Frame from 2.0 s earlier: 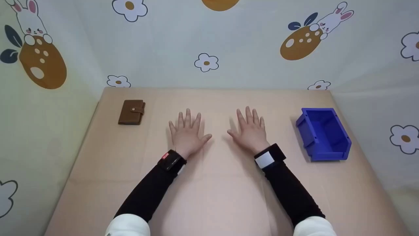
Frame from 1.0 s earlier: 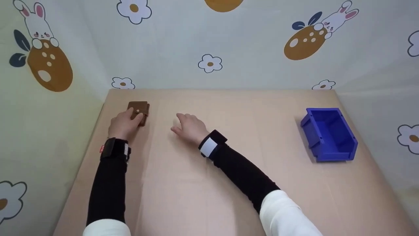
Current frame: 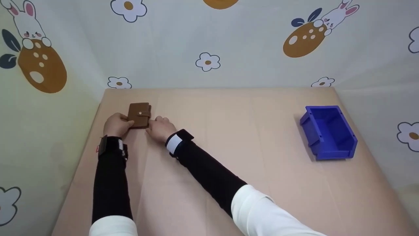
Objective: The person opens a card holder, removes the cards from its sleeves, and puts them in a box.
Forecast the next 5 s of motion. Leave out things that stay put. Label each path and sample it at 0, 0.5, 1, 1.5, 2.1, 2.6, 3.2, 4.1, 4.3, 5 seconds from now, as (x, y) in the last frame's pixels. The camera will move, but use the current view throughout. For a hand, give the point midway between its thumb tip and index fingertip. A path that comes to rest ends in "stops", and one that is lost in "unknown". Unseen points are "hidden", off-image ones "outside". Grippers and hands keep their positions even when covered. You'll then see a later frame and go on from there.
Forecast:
brown leather card holder: (139, 115) (139, 117) (151, 113) (173, 108) (203, 110) (222, 117) (229, 129) (229, 133) stops
left hand: (127, 123) (128, 126) (138, 119) (161, 116) (191, 118) (210, 124) (217, 135) (217, 142) stops
right hand: (146, 127) (147, 129) (161, 120) (183, 115) (211, 117) (231, 125) (237, 137) (237, 140) (237, 140) (229, 134)

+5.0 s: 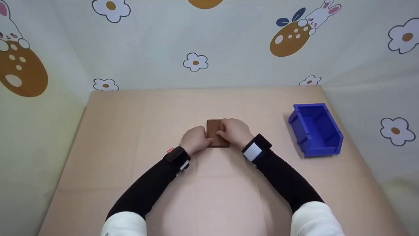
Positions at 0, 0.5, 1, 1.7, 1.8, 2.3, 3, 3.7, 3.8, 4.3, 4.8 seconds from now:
left hand: (206, 142) (205, 142) (205, 142) (206, 142) (206, 142) (206, 143) (206, 143) (206, 143) (206, 142) (206, 140) (219, 143)
right hand: (219, 134) (218, 134) (220, 133) (221, 132) (222, 132) (232, 130) (241, 131) stops

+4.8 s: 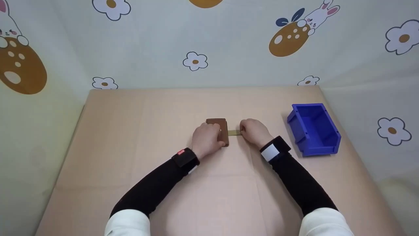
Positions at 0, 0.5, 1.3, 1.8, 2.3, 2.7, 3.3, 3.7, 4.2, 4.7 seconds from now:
brown leather card holder: (217, 132) (217, 132) (217, 131) (216, 132) (214, 132) (212, 132) (209, 132) stops
left hand: (218, 142) (221, 142) (217, 139) (210, 136) (199, 136) (194, 138) (185, 139) (182, 142) stops

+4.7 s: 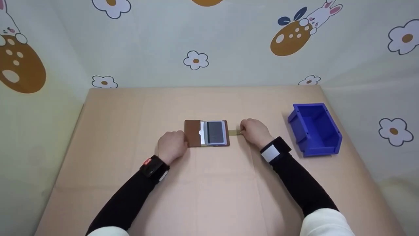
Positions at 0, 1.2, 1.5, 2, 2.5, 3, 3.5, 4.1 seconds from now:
left hand: (181, 145) (181, 145) (181, 145) (181, 145) (183, 143) (190, 135) (197, 133) (200, 137)
right hand: (240, 134) (224, 131) (222, 132) stops

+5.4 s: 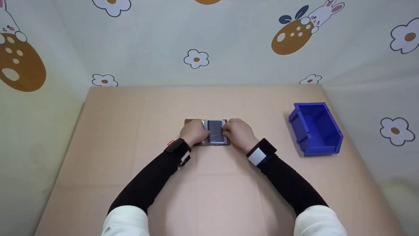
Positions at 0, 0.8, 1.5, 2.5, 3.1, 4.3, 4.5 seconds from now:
black card: (215, 131) (215, 131) (206, 131) (202, 124) (205, 117) (215, 119) (215, 120)
left hand: (204, 136) (202, 135) (193, 135) (190, 132) (193, 124) (204, 127) (204, 127)
right hand: (221, 133) (221, 133) (220, 133) (220, 133) (223, 126) (221, 124) (221, 124)

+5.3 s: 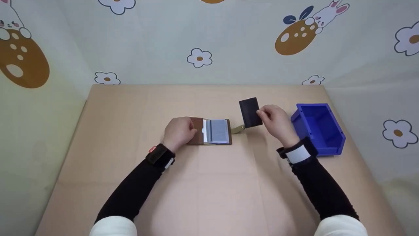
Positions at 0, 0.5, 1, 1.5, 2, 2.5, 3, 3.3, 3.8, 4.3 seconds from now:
black card: (251, 112) (294, 107) (319, 113) (313, 132) stops
right hand: (257, 116) (301, 110) (326, 118) (329, 123) (322, 120) (292, 115) (258, 120) (244, 124) (229, 130) (224, 131)

